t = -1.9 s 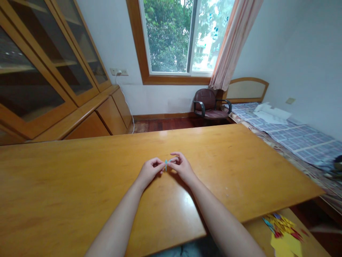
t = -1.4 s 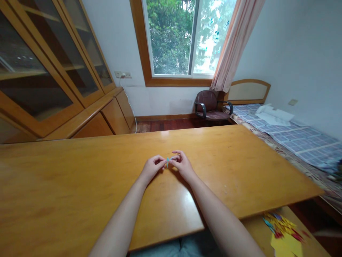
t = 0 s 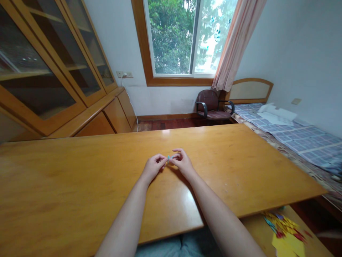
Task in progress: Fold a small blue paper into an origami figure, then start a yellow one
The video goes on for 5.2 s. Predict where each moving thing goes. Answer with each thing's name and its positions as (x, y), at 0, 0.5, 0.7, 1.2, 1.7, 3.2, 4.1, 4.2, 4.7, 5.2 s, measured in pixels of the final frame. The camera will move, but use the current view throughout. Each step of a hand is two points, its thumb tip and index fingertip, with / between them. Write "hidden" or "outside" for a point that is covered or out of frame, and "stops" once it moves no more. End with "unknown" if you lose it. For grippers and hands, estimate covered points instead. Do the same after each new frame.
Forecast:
right hand: (169, 160)/(174, 152) (171, 159)/(174, 152) (170, 159)/(173, 153) (173, 156)/(175, 153) (174, 156)/(176, 153) (172, 160)/(173, 159) (170, 162)/(171, 161) (169, 162)/(170, 162) (170, 162)/(172, 156) (169, 162)/(172, 156)

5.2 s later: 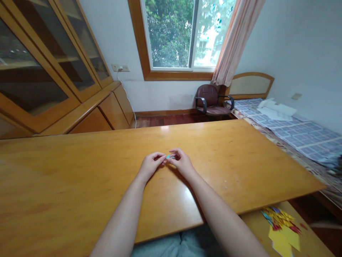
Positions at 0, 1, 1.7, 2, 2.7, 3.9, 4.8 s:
right hand: (168, 159)/(170, 153) (168, 159)/(169, 159) (168, 158)/(172, 155) (168, 158)/(172, 154) (168, 158)/(173, 152) (169, 157)/(169, 158) (167, 160)/(167, 161)

